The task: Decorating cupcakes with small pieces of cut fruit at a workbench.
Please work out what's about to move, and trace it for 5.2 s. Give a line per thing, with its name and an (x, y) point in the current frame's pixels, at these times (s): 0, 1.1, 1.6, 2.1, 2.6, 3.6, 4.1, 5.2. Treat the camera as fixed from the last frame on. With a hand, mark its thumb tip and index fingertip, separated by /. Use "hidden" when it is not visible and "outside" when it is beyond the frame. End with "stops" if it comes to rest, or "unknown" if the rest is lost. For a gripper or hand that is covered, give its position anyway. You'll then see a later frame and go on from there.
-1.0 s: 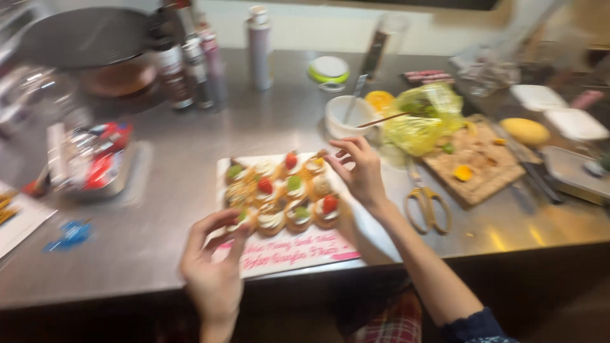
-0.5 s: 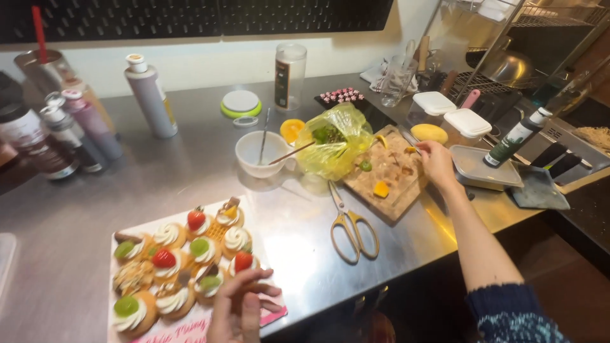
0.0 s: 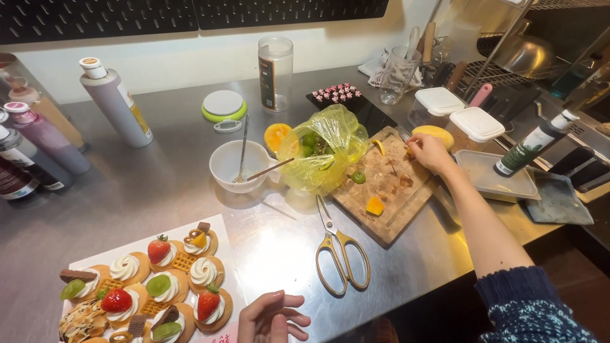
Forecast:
small yellow mango piece: (409, 149) (182, 332) outside outside outside outside outside outside
thin brown-handled brush: (269, 170) (269, 170) (261, 155) outside outside outside (96, 342) (259, 182)
left hand: (282, 314)/(281, 297) outside/(186, 309) outside outside outside outside outside outside
right hand: (411, 145)/(405, 148) (215, 319)/(196, 281) (277, 135)/(270, 147) outside (113, 339)/(160, 327) outside/(228, 329) (54, 306)/(108, 329) outside

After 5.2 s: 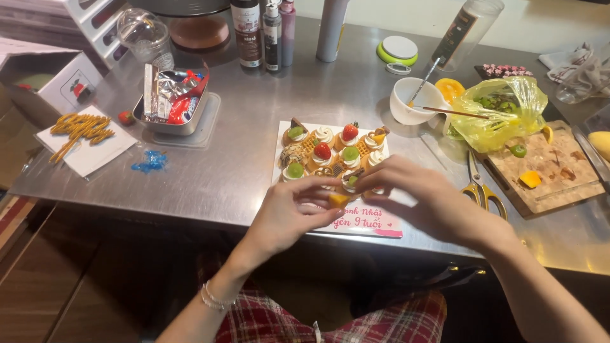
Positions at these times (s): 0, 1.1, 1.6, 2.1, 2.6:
small yellow mango piece: (338, 200) hidden hidden (327, 180) (327, 180)
left hand: (340, 218)/(344, 181) (288, 163)/(273, 136) (251, 158)/(242, 143) (207, 159)/(202, 143) (149, 153)/(112, 133)
right hand: (374, 200)/(360, 187) (337, 181)/(333, 168) (333, 185)/(330, 178) (358, 183)/(357, 168) (520, 233)/(523, 210)

